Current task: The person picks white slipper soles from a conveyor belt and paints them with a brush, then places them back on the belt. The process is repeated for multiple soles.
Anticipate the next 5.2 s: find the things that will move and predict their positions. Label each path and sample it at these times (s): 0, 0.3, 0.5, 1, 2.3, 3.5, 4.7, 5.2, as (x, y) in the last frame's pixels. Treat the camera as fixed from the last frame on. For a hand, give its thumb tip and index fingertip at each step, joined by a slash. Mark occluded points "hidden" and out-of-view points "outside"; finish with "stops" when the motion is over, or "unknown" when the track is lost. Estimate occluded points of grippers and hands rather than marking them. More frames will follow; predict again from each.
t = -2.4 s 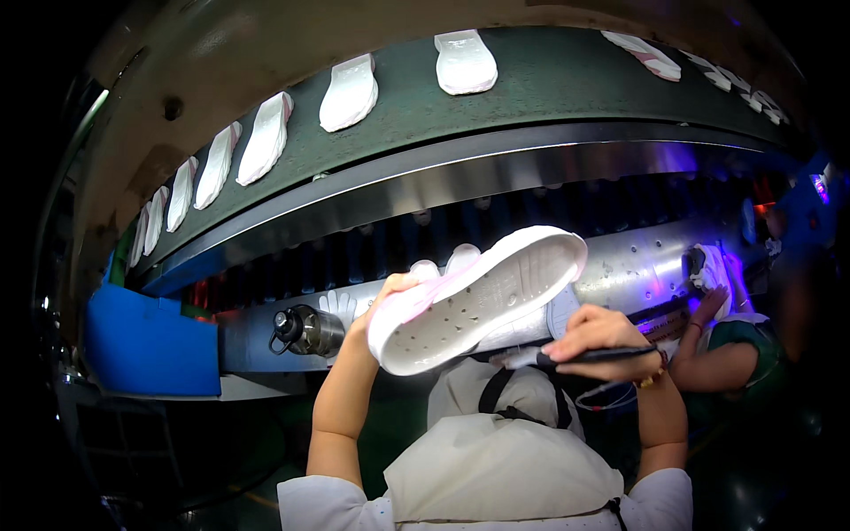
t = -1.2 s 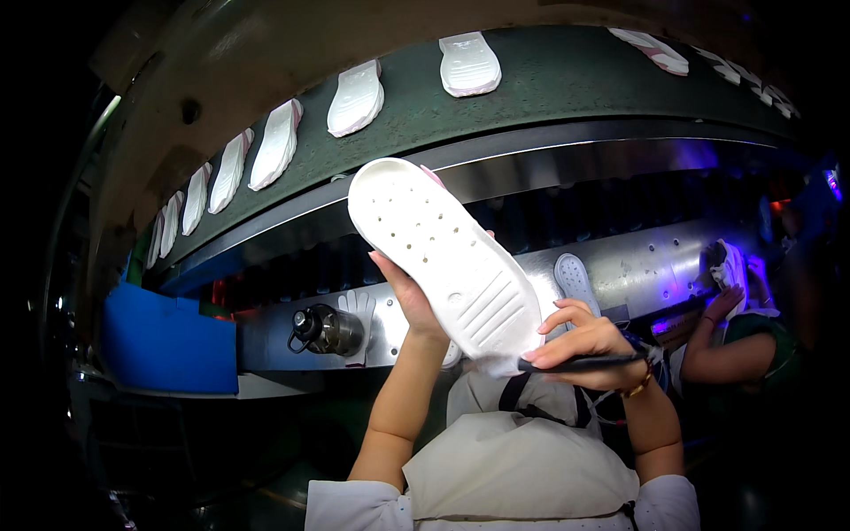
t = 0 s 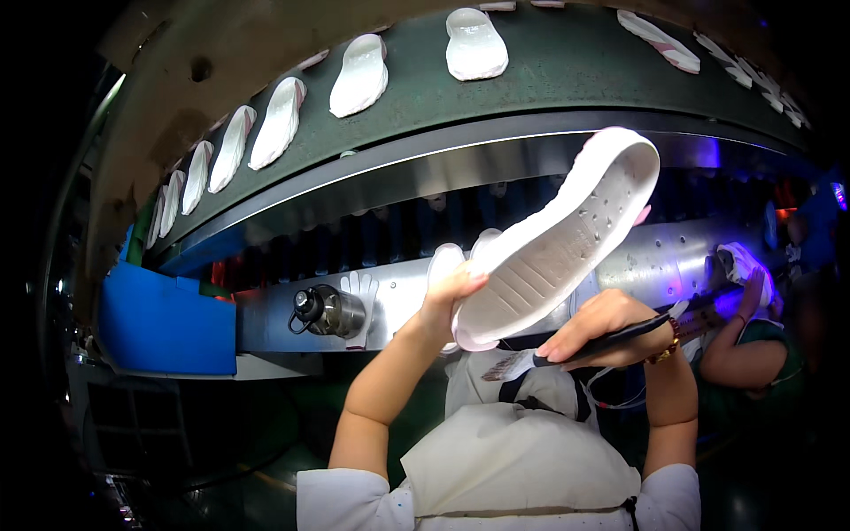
black-handled brush: (578, 348) (583, 357) (587, 348) (619, 320) (650, 319) (635, 322) (601, 270) (555, 308)
white sole with pink trim: (560, 246) (553, 282) (549, 301) (543, 301) (632, 218) hidden (574, 51) (574, 51)
white sole with pink trim: (659, 41) (659, 41) (659, 41) (659, 41) hidden hidden (565, 298) (531, 285)
left hand: (480, 277)/(521, 260) (506, 262)/(531, 275) (515, 277)/(526, 298) (485, 284)/(495, 297) (525, 216)/(557, 216) (691, 118)/(677, 111) (494, 270)/(556, 267) (476, 267)/(521, 255)
right hand: (565, 360)/(555, 348) (575, 369)/(564, 360) (579, 359)/(569, 351) (609, 339)/(601, 331) (650, 325)/(645, 317) (632, 326)/(634, 317) (600, 270)/(597, 260) (542, 309)/(542, 296)

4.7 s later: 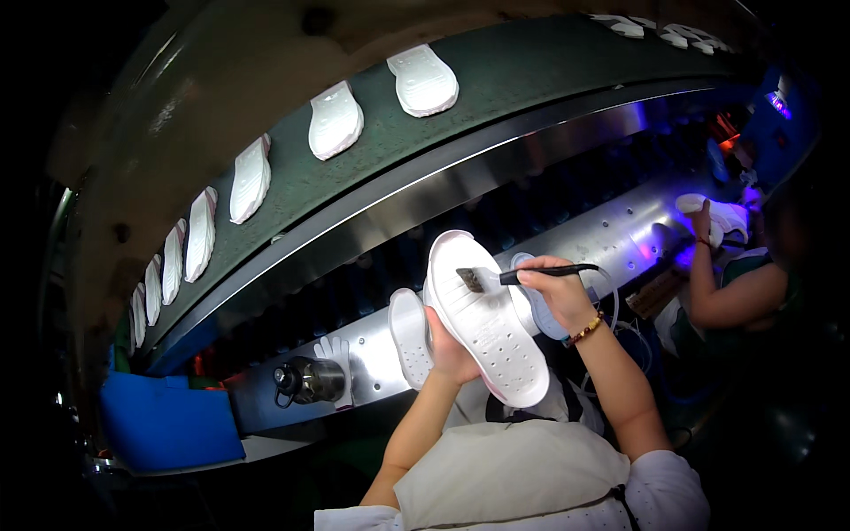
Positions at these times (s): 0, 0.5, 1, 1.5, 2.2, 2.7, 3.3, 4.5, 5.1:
black-handled brush: (525, 276) (488, 327) (510, 323) (517, 317) (538, 303) (519, 327) (543, 327) (587, 323) (555, 391)
white sole with pink trim: (486, 319) (454, 314) (472, 319) (450, 288) (394, 266) (399, 229) (497, 241) (482, 299) (454, 292)
left hand: (424, 307)/(484, 285) (408, 308)/(450, 283) (415, 304)/(475, 279) (387, 300)/(433, 256) (331, 290)/(396, 226) (374, 297)/(440, 238) (455, 273)/(486, 267) (405, 287)/(455, 281) (390, 279)/(445, 241)
right hand: (524, 277)/(519, 268) (475, 331)/(473, 319) (490, 327)/(484, 311) (507, 332)/(495, 317) (536, 329)/(526, 310) (511, 347)/(504, 331) (542, 342)/(526, 334) (583, 335)/(575, 323) (541, 378)/(536, 372)

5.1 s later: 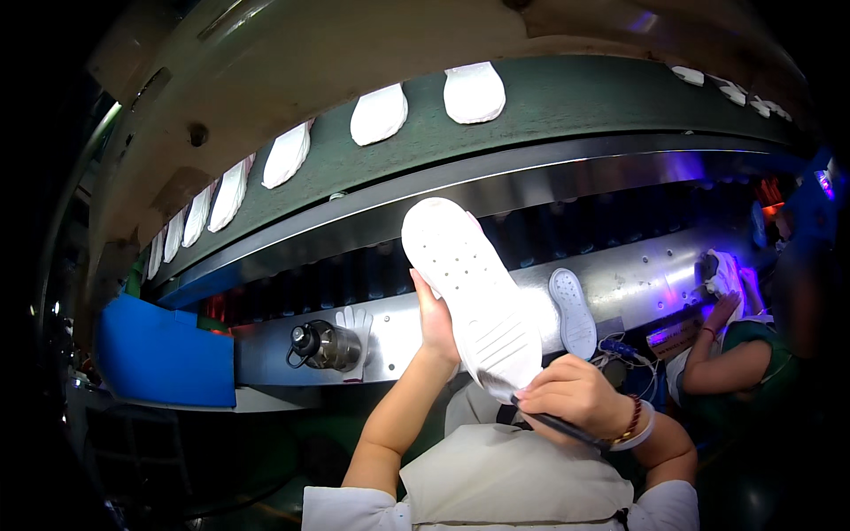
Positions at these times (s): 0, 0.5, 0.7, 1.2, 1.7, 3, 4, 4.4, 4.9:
black-handled brush: (545, 418) (581, 341) (601, 351) (584, 333) (577, 344) (626, 329) (620, 277) (628, 339) (632, 320)
white sole with pink trim: (473, 299) (473, 277) (473, 266) (510, 219) (532, 210) (550, 312) (547, 303) (573, 273) (568, 181)
left hand: (413, 268)/(476, 243) (395, 256)/(468, 217) (389, 245)/(460, 204) (413, 272)/(494, 222) (457, 276)/(503, 248) (500, 295)/(513, 307) (495, 302)/(526, 306) (506, 271)/(533, 274) (576, 149)/(600, 158)
right hand: (535, 401)/(532, 395) (563, 362)/(562, 346) (575, 378)/(573, 359) (590, 346)/(591, 326) (568, 359)/(560, 345) (615, 345)/(608, 336) (604, 280)/(602, 269) (627, 343)/(620, 335) (644, 321)/(640, 315)

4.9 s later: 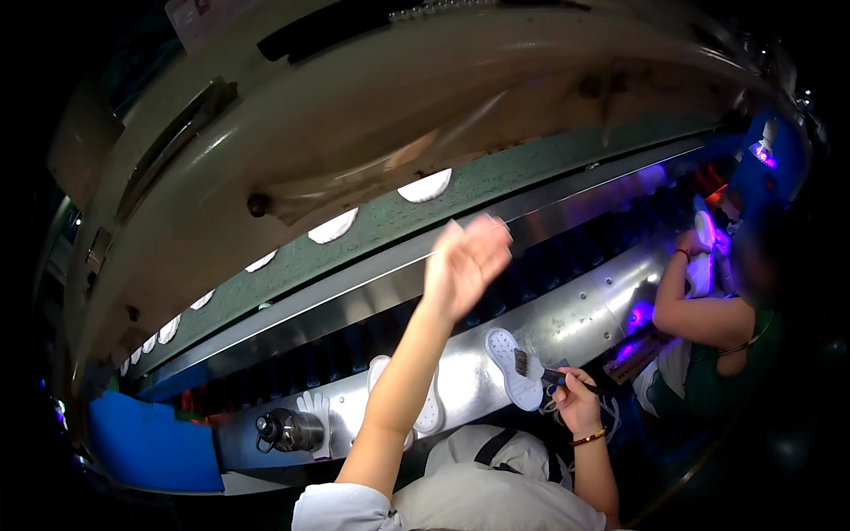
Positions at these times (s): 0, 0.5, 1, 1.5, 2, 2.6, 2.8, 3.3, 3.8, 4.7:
black-handled brush: (555, 377) (535, 364) (554, 354) (472, 363) (441, 346) (445, 365) (447, 425) (462, 423) (458, 408) (450, 421)
white sole with pink trim: (380, 293) (309, 206) stops
white sole with pink trim: (428, 405) (419, 384) (387, 415) (396, 402) (419, 393) (401, 409) (393, 405) (347, 375) (319, 355) (342, 320)
left hand: (446, 230)/(482, 226) (425, 417)/(424, 421) (367, 455)/(412, 437) (355, 397)/(420, 365) (386, 387)/(432, 360) (372, 387)/(429, 364) (362, 381)/(414, 356) (318, 374)/(380, 329) (297, 366)/(363, 314) (332, 367)/(381, 336)
right hand: (570, 376)/(563, 370) (539, 371)/(538, 358) (559, 358)/(556, 344) (474, 366)/(467, 353) (429, 353)/(425, 341) (436, 388)/(433, 376) (436, 432)/(427, 420) (454, 432)/(443, 421) (458, 423)/(450, 407) (451, 436)/(435, 425)

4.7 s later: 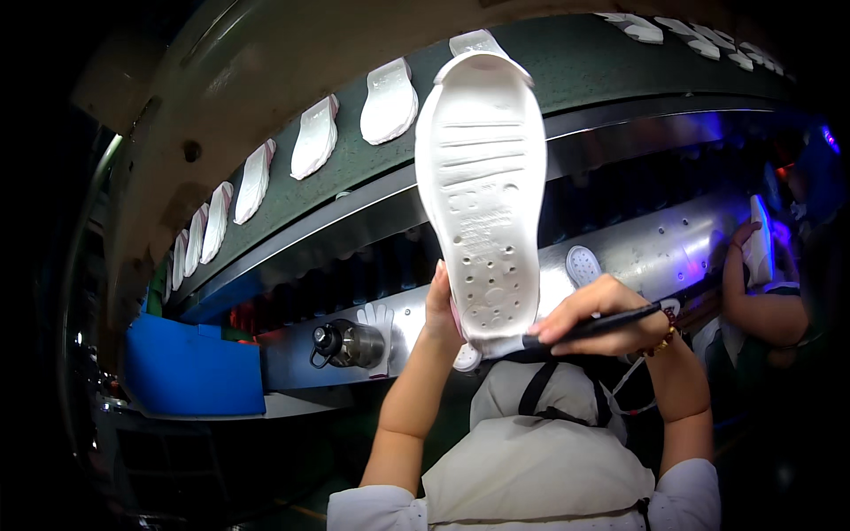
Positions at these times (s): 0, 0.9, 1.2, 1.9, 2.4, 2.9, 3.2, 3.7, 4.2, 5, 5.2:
black-handled brush: (568, 332) (611, 353) (608, 350) (584, 370) (577, 344) (585, 306) (564, 330) (579, 303) (603, 332) (622, 297) (581, 296)
white sole with pink trim: (485, 199) (528, 312) (520, 305) (489, 292) (460, 271) (459, 235) (480, 203) (547, 227) (539, 284) (517, 289) (542, 278)
left hand: (436, 265)/(485, 236) (491, 296)/(519, 303) (460, 271)/(492, 278) (418, 270)/(473, 233) (380, 270)/(424, 221) (377, 240)/(438, 194) (432, 278)/(495, 237) (490, 248)/(530, 242) (517, 259)/(539, 287) (480, 282)/(498, 294) (498, 272)/(531, 275)
right hand: (566, 349)/(553, 335) (608, 364)/(595, 354) (604, 360)/(595, 348) (571, 370)/(565, 363) (572, 348)/(562, 333) (591, 320)/(583, 303) (565, 346)/(554, 325) (576, 334)/(562, 319) (597, 343)/(584, 341) (614, 310)/(604, 298) (587, 299)/(578, 285)

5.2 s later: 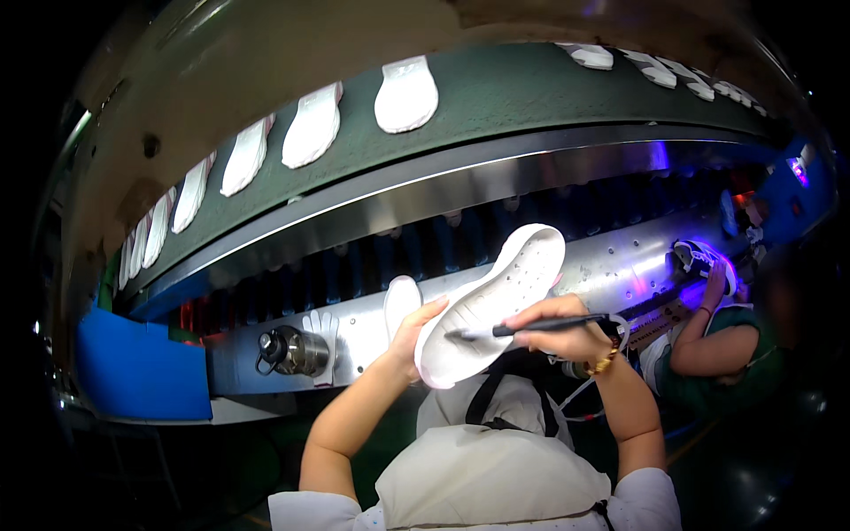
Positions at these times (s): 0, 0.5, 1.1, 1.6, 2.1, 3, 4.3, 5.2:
black-handled brush: (529, 327) (554, 360) (590, 324) (595, 332) (603, 347) (621, 286) (523, 363) (541, 340)
white sole with pink trim: (489, 308) (515, 288) hidden hidden hidden (490, 80) stops
white sole with black trim: (587, 56) (587, 56) (588, 57) (589, 58) (587, 54) (582, 204) (447, 313) (442, 272)
left hand: (443, 298)/(477, 300) (464, 279)/(490, 282) (606, 89)/(592, 88) (582, 78)/(569, 46) (588, 73)/(566, 44) (480, 292)/(518, 242) (401, 308)/(453, 286) (377, 287)/(445, 242)
right hand: (534, 330)/(526, 315) (550, 360)/(543, 347) (596, 321)/(594, 318) (599, 334)/(600, 336) (598, 339)/(594, 340) (617, 285)/(617, 274) (512, 368)/(506, 356) (529, 350)/(520, 335)

